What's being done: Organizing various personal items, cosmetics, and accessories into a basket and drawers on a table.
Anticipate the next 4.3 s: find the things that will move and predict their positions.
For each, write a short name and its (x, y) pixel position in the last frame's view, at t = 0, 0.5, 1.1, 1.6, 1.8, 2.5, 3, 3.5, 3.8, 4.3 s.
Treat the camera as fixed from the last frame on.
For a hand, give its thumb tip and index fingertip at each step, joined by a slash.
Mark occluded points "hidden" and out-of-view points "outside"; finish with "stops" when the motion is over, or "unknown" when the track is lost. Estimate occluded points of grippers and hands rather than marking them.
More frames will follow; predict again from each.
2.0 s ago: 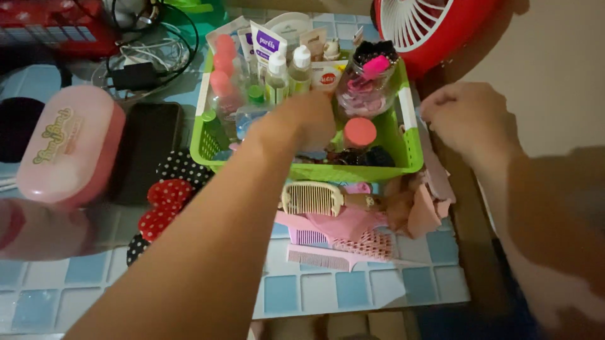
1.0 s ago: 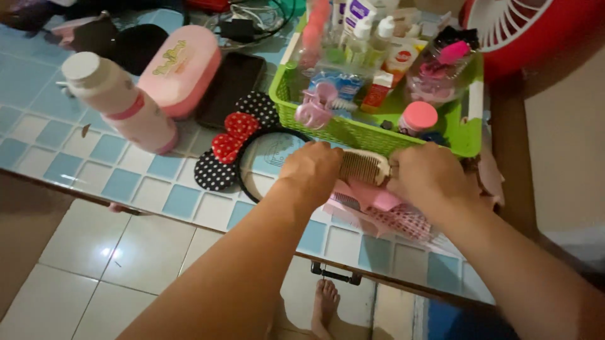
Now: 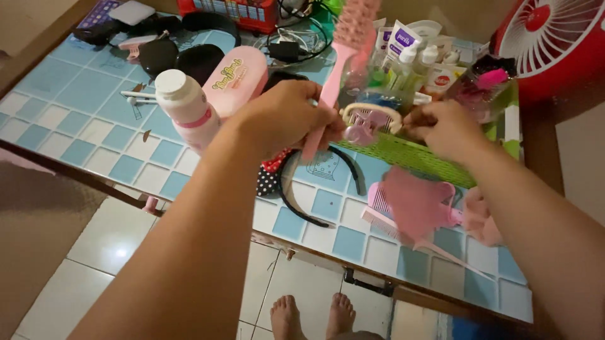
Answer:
cream paddle hairbrush: (376, 118) (398, 141) hidden hidden hidden hidden hidden hidden hidden hidden
pink round hairbrush: (340, 66) (449, 61) (394, 116) (393, 107) stops
light pink tail comb: (408, 237) (408, 237) (408, 237) (387, 232) (388, 232) (407, 108) (423, 130) stops
wide pink comb: (388, 200) (388, 200) (388, 200) (388, 200) (388, 200) (388, 200) (409, 219) (413, 219) (430, 186) (408, 86)
pink face mask: (416, 202) (416, 202) (416, 202) (416, 202) (416, 202) (416, 202) (433, 225) (462, 223) (497, 220) (310, 299)
left hand: (335, 119)/(337, 119) (407, 107)/(398, 109) (373, 135)/(364, 118) (370, 217)/(372, 207) (367, 219)/(372, 213) (360, 82)/(375, 69) (394, 213)/(392, 206) (384, 202)/(383, 193) (409, 134)/(415, 121) (367, 66)/(372, 58)
right hand: (416, 133)/(412, 122) (446, 56)/(429, 56) (416, 128)/(409, 111) (374, 216)/(373, 207) (380, 233)/(380, 213) (436, 117)/(427, 103) (412, 234)/(412, 182) (471, 204)/(474, 203) (480, 191)/(494, 212) (438, 111)/(457, 83)

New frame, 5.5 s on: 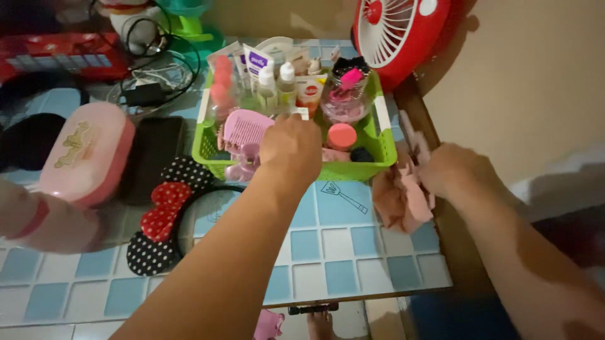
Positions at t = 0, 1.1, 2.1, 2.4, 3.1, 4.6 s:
wide pink comb: (253, 130) (263, 145) (260, 141) (260, 141) (265, 142) (265, 142)
pink hand mirror: (416, 146) (373, 106) (379, 91) (378, 117) (388, 121) (358, 147)
peach fabric bow scrunchies: (401, 196) (401, 196) (401, 196) (401, 196) (432, 188) (507, 100)
left hand: (307, 147)/(307, 139) (373, 168)/(341, 158) (372, 169)/(343, 155) (368, 168)/(336, 150) (408, 172)/(398, 167) (463, 91)/(436, 88)
right hand: (418, 173)/(439, 171) (376, 84)/(374, 82) (402, 85)/(414, 74) (397, 107)/(408, 110) (438, 174)/(453, 176) (525, 70)/(494, 68)

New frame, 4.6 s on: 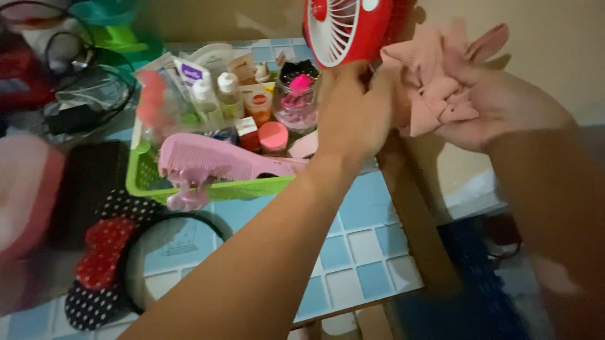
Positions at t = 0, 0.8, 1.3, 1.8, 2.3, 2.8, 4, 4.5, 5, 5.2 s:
pink hand mirror: (307, 144) (319, 101) (302, 87) (282, 71) (280, 88) (288, 112) (288, 97) (301, 111) (282, 91) (282, 91)
peach fabric bow scrunchies: (437, 80) (317, 132) (295, 142) (275, 143) (254, 144) stops
polka dot mouse-ear headband: (118, 257) (118, 257) (118, 257) (118, 257) (118, 257) (98, 221) (409, 5) (324, 64) (335, 64) (348, 61)
green plastic basket: (236, 140) (236, 140) (236, 140) (236, 140) (236, 140) (236, 140) (236, 140) (236, 140) (219, 126) (219, 124)
left hand: (396, 75)/(373, 75) (310, 122)/(294, 78) (297, 131)/(276, 63) (291, 115)/(278, 58) (275, 133)/(269, 101) (97, 240)/(57, 224) (299, 127)/(277, 107) (295, 145)/(289, 131) (269, 192)/(266, 194) (275, 183)/(265, 197)
right hand: (452, 47)/(427, 48) (316, 100)/(315, 90) (317, 170)/(304, 158) (303, 119)/(307, 111) outside (147, 223)/(151, 223) (429, 31)/(427, 38) (324, 110)/(337, 57) (326, 93)/(380, 88) (339, 85)/(359, 85)

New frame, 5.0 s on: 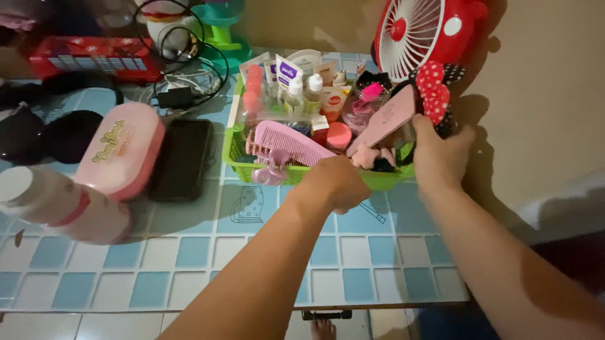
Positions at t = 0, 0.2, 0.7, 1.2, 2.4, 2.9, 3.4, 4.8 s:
polka dot mouse-ear headband: (432, 96) (451, 96) (426, 93) (426, 93) (426, 93) (415, 19) (409, 3) hidden
green plastic basket: (321, 132) (323, 130) (327, 128) (322, 121) (337, 71) (336, 84) stops
left hand: (348, 197)/(343, 199) (357, 190)/(344, 201) (323, 181)/(320, 185) (282, 142)/(265, 161) (304, 87)/(302, 87) (312, 85)/(309, 97) (335, 114)/(329, 116) (140, 272)/(164, 286)
right hand: (418, 120)/(468, 124) (437, 115)/(454, 118) (408, 146)/(438, 149) (393, 146)/(396, 146) (403, 85)/(404, 93) (410, 55)/(430, 63) (412, 38)/(413, 19) (163, 297)/(171, 292)

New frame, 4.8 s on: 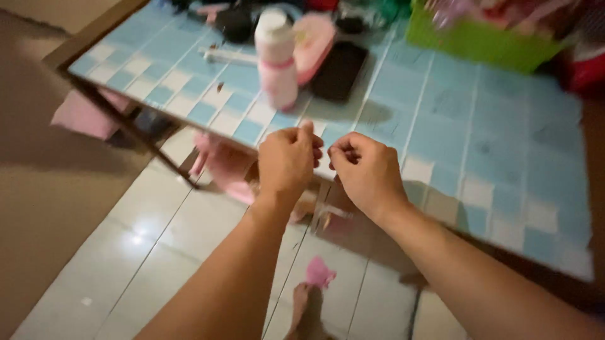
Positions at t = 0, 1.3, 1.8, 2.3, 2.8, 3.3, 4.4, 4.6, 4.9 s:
pink face mask: (320, 273) (321, 254) (296, 259) (324, 196) (388, 202) (411, 268) (489, 207) (471, 212) (471, 212)
wooden drawer with black handle: hidden hidden hidden hidden (422, 181) (457, 215) (478, 219) (467, 225) (471, 223)
left hand: (314, 128)/(321, 150) (290, 229)/(288, 235) (287, 251)/(266, 237) (322, 194)/(319, 190) (375, 201)/(364, 198) (388, 274)/(384, 279) (452, 227)/(467, 203) (418, 214)/(453, 156) (419, 214)/(444, 162)
right hand: (333, 151)/(334, 152) (329, 264)/(342, 240) (304, 262)/(302, 262) (338, 202)/(348, 195) (402, 205)/(397, 202) (430, 273)/(430, 270) (457, 231)/(520, 190) (470, 245)/(501, 175) (498, 219)/(504, 184)

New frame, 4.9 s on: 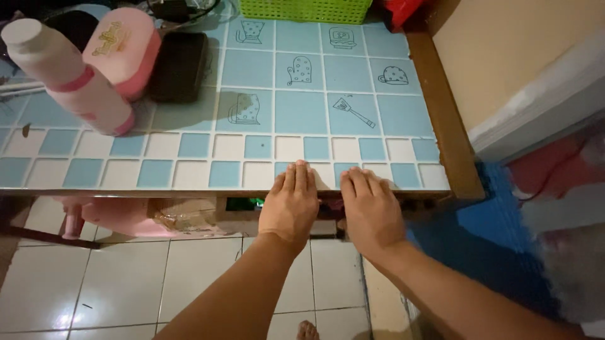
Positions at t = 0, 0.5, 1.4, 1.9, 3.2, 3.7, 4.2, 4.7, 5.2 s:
white and pink powder bottle: (71, 80) (71, 80) outside outside outside outside outside outside outside
left hand: (300, 212)/(306, 164) (299, 186)/(303, 152) outside outside outside outside outside outside outside
right hand: (353, 201)/(346, 174) (342, 178)/(338, 171) outside outside outside outside outside outside outside

